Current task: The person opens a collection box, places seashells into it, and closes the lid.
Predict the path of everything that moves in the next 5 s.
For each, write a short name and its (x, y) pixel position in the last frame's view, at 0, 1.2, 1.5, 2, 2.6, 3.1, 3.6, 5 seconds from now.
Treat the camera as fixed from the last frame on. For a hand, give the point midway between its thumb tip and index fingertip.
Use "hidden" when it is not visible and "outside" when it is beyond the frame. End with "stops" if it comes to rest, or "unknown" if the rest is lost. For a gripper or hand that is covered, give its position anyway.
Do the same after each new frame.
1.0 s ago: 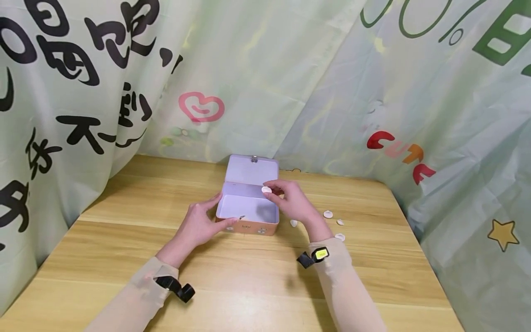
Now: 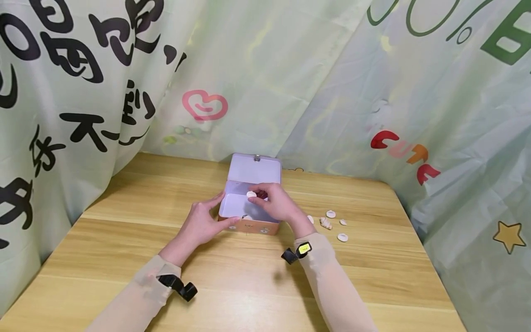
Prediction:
white seashell: (251, 194) (245, 212) stops
white seashell: (310, 220) (310, 220) (310, 220) (310, 220) (310, 219) (310, 219) (306, 207) (259, 194)
right hand: (254, 197) (263, 194) (283, 194) (311, 205) (314, 219) (314, 221) (309, 207) (260, 196)

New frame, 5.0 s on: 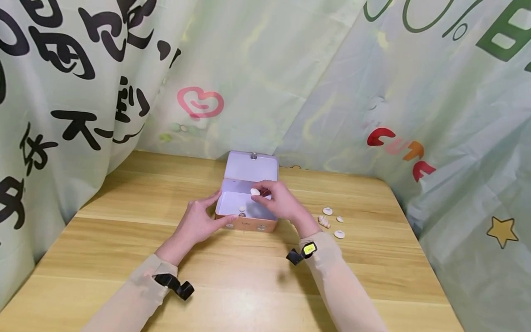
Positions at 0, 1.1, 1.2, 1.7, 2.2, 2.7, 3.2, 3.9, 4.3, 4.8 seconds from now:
white seashell: (293, 219) (293, 219) (293, 219) (293, 219) (293, 219) (294, 219) (292, 219) (293, 202) (285, 194) (269, 189)
right hand: (257, 194) (248, 199) (249, 198) (268, 190) (300, 198) (298, 220) (296, 221) (297, 203) (289, 196) (272, 191)

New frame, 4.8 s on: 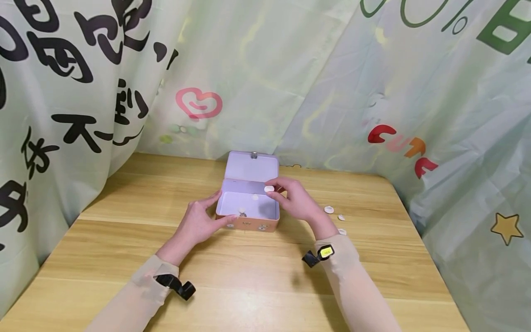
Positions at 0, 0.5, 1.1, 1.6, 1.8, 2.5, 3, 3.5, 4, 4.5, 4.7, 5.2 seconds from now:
white seashell: (269, 188) (258, 189) (248, 192) (244, 195) (245, 197) (251, 199) stops
pinkish spiral conch shell: (324, 220) (324, 220) (324, 220) (324, 220) (324, 220) (324, 220) (324, 220) (324, 220) (324, 219) (323, 215) (322, 211) (312, 200)
right hand: (272, 191) (261, 192) (250, 195) (247, 199) (248, 198) (284, 193) (316, 202) (328, 212) (328, 219) (327, 217) (325, 213) (315, 201)

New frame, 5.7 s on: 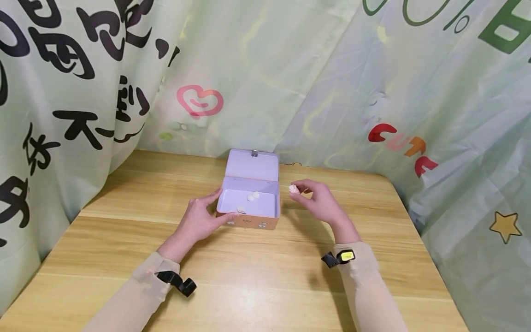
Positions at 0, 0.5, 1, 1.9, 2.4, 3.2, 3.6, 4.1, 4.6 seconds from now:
pinkish spiral conch shell: (294, 189) (275, 182) (255, 185) (241, 194) stops
right hand: (297, 191) (278, 184) (257, 188) (244, 199) (249, 192) (307, 193) (329, 195) (336, 205) (334, 208)

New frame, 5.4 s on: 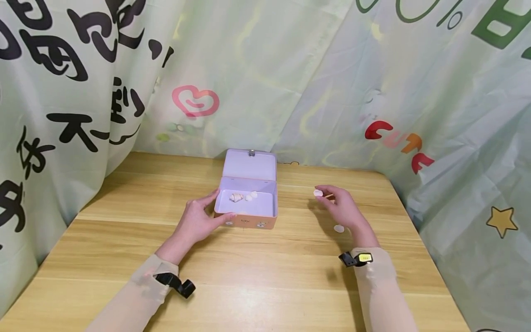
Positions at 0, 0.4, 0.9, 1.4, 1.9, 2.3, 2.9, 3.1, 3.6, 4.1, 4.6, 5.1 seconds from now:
white seashell: (318, 193) (304, 188) (286, 182) (272, 182) (256, 187) (249, 189) (244, 193) (242, 207) stops
right hand: (322, 192) (308, 188) (290, 183) (276, 183) (259, 189) (252, 191) (248, 194) (250, 192) (272, 186) (311, 192) (343, 202) (353, 213)

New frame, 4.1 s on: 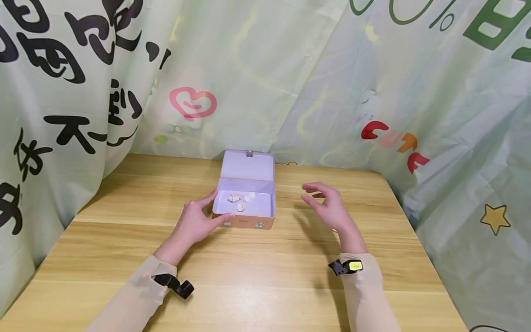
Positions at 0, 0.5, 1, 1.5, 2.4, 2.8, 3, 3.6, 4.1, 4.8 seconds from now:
small white seashell: (342, 216) (342, 216) (342, 216) (343, 215) (331, 199) (316, 193) (307, 191) (279, 185) (262, 184) (251, 188)
right hand: (308, 191) (340, 201) (350, 212) (350, 216) (338, 199) (321, 192) (312, 190) (284, 186) (267, 186) (257, 189)

